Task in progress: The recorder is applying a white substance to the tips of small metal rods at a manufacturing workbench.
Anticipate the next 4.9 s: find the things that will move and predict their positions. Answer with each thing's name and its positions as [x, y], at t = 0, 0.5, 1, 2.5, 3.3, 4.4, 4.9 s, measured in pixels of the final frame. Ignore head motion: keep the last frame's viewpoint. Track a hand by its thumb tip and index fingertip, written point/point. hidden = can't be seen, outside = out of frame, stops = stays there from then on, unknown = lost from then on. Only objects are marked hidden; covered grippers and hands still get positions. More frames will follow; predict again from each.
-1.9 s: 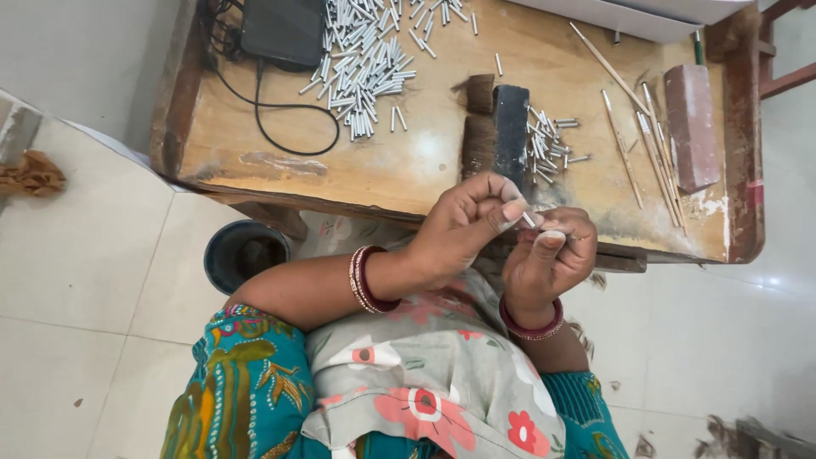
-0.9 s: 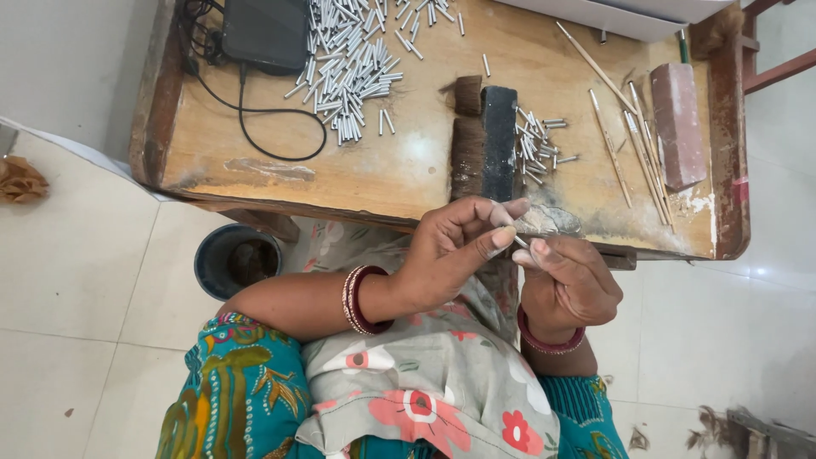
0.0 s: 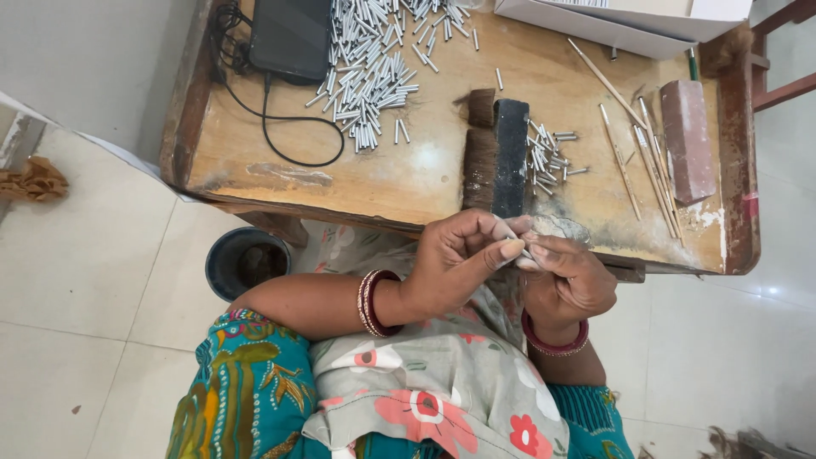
left hand: [509, 249]/[511, 246] [472, 228]/[490, 150] [455, 184]/[434, 132] [505, 239]/[495, 242] [409, 117]/[411, 105] [511, 238]/[516, 237] [510, 245]/[515, 239]
right hand: [528, 242]/[540, 251] [528, 205]/[544, 192] [483, 223]/[493, 216] [507, 241]/[515, 237] [563, 249]/[568, 241] [542, 257]/[556, 257] [532, 256]/[553, 257]

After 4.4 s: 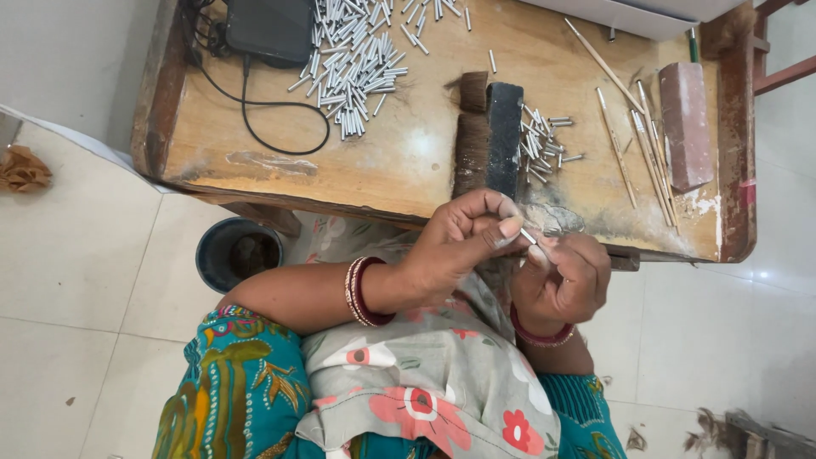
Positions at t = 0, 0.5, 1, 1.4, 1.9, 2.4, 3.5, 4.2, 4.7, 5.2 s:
left hand: [509, 226]/[514, 224] [507, 233]/[512, 227] [500, 236]/[510, 229] [473, 222]/[472, 135] [450, 179]/[428, 114] [457, 212]/[458, 182] [498, 233]/[489, 227] [495, 225]/[484, 220] [433, 123]/[441, 109] [504, 207]/[512, 205]
right hand: [540, 245]/[554, 245] [530, 244]/[551, 245] [523, 235]/[535, 238] [531, 194]/[549, 183] [483, 221]/[495, 211] [473, 201]/[479, 198] [526, 237]/[525, 232] [507, 227]/[515, 223] [546, 230]/[551, 223] [547, 238]/[547, 223]

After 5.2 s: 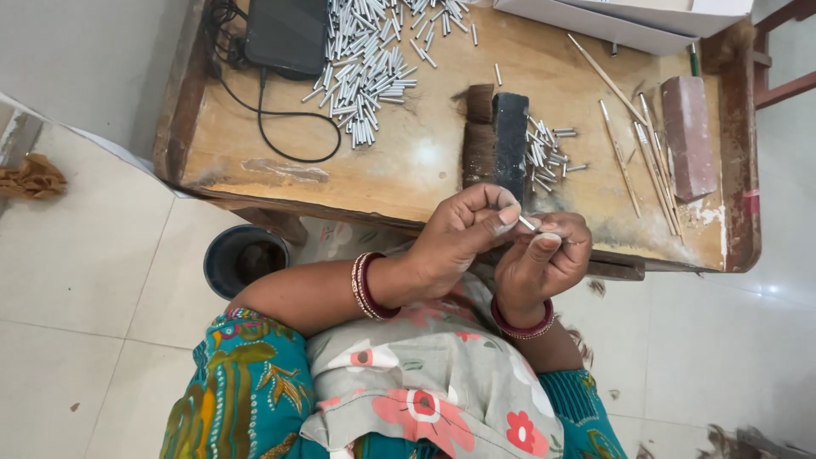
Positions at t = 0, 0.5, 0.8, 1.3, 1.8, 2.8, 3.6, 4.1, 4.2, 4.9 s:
small silver metal tube: [527, 223] [525, 239] [524, 243] [522, 251] hidden hidden hidden hidden hidden hidden
left hand: [508, 213]/[515, 211] [505, 236]/[512, 227] [505, 237]/[510, 229] [506, 247]/[509, 242] [487, 186]/[480, 133] [453, 197]/[477, 138] [465, 217]/[464, 189] [472, 216]/[467, 195] [490, 224]/[478, 213] [498, 235]/[487, 234]
right hand: [550, 243]/[550, 229] [532, 244]/[549, 245] [527, 251]/[552, 247] [527, 244]/[536, 248] [567, 179]/[591, 169] [461, 236]/[474, 194] [482, 202]/[487, 208] [522, 221]/[532, 217] [514, 234]/[525, 235] [507, 240]/[517, 233]

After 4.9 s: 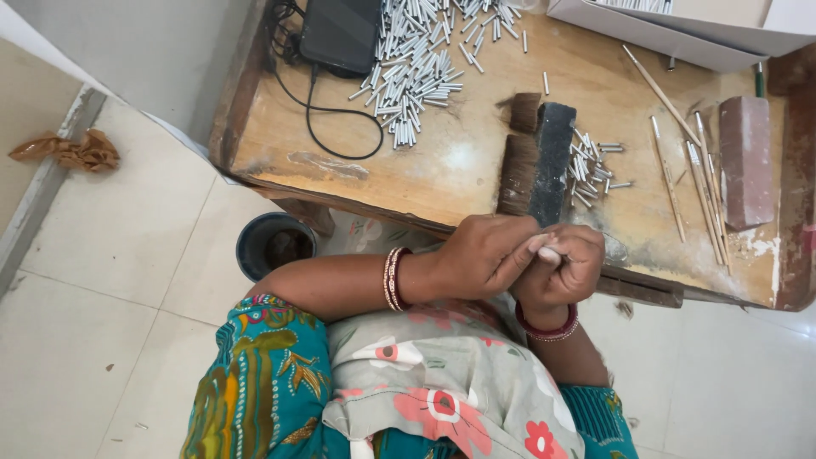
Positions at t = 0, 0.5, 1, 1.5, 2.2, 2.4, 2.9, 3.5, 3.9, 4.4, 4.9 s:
small silver metal tube: hidden hidden [568, 233] [565, 250] [564, 258] [561, 258] [557, 257] hidden hidden hidden hidden
left hand: [537, 242]/[525, 240] [449, 96]/[455, 80] [552, 222]/[556, 221] [548, 241]/[556, 240] [547, 252]/[548, 254] [547, 252]/[551, 249] [538, 252]/[540, 250] [532, 230]/[538, 142] [496, 186]/[483, 126] [504, 225]/[501, 211] [549, 241]/[536, 237]
right hand: [545, 249]/[555, 242] [574, 240]/[580, 237] [590, 258]/[589, 244] [570, 255]/[586, 258] [560, 253]/[578, 256] [554, 256]/[577, 256] [558, 249]/[565, 256] [541, 224]/[557, 214] [517, 210]/[521, 208] [519, 214]/[526, 211] [554, 244]/[569, 244]

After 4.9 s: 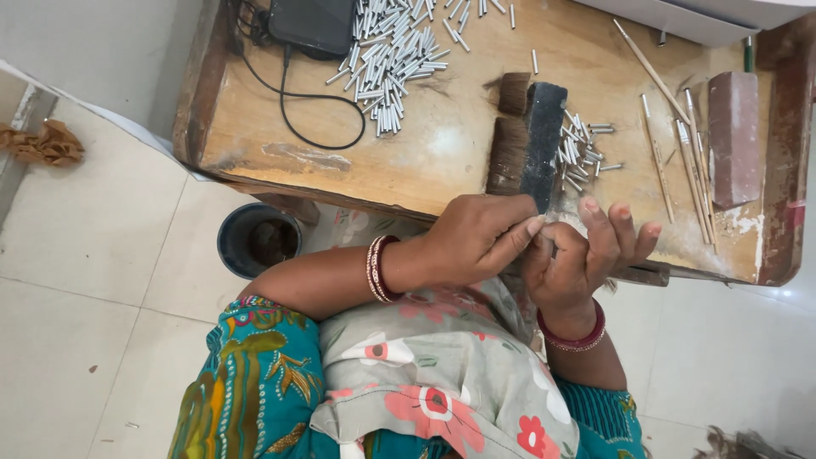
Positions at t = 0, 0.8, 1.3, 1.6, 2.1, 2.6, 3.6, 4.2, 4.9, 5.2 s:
large bundle of brown bristles: [507, 156] [507, 156] [507, 156] [507, 156] [507, 156] [507, 156] [507, 156] [514, 171] [512, 155] [512, 155]
small silver metal tube: hidden hidden hidden [567, 225] [563, 241] [561, 250] [549, 258] hidden hidden hidden
left hand: [538, 232]/[525, 228] [423, 71]/[429, 56] [460, 83]/[473, 73] [554, 220]/[558, 212] [542, 226]/[549, 226] [541, 241]/[548, 237] [529, 255]/[532, 249] [524, 218]/[529, 138] [485, 214]/[490, 183] [493, 215]/[487, 204]
right hand: [543, 233]/[557, 233] [582, 237]/[583, 226] [584, 242]/[588, 234] [585, 250]/[583, 234] [580, 256]/[592, 249] [560, 253]/[584, 258] [547, 251]/[561, 256] [531, 217]/[549, 203] [504, 200]/[510, 207] [508, 203]/[515, 203]

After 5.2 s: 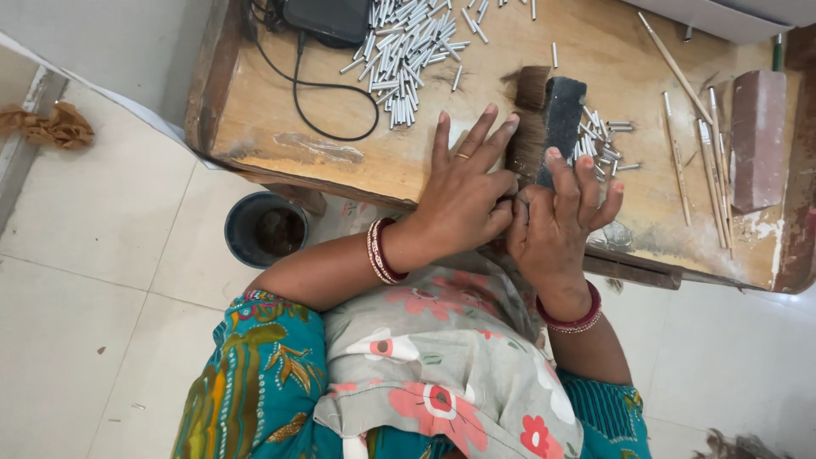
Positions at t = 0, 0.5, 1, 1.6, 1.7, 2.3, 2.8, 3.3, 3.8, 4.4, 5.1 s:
small silver metal tube: hidden hidden hidden hidden hidden hidden [573, 225] [571, 232] [571, 237] [565, 244] hidden
left hand: [505, 209]/[500, 198] [550, 230]/[535, 228] [520, 202]/[516, 208] [547, 229]/[535, 232] [540, 196]/[529, 186] [558, 203]/[566, 190] [554, 211]/[561, 209] [556, 231]/[557, 230] [551, 230]/[555, 226] [546, 240]/[550, 236] [494, 199]/[526, 132]
right hand: [521, 197]/[528, 197] [556, 238]/[568, 240] [582, 234]/[585, 228] [548, 227]/[559, 225] [568, 222]/[572, 222] [592, 236]/[596, 223] [596, 249]/[597, 233] [566, 235]/[589, 240] [563, 244]/[595, 240] [559, 234]/[576, 239] [549, 181]/[566, 154]

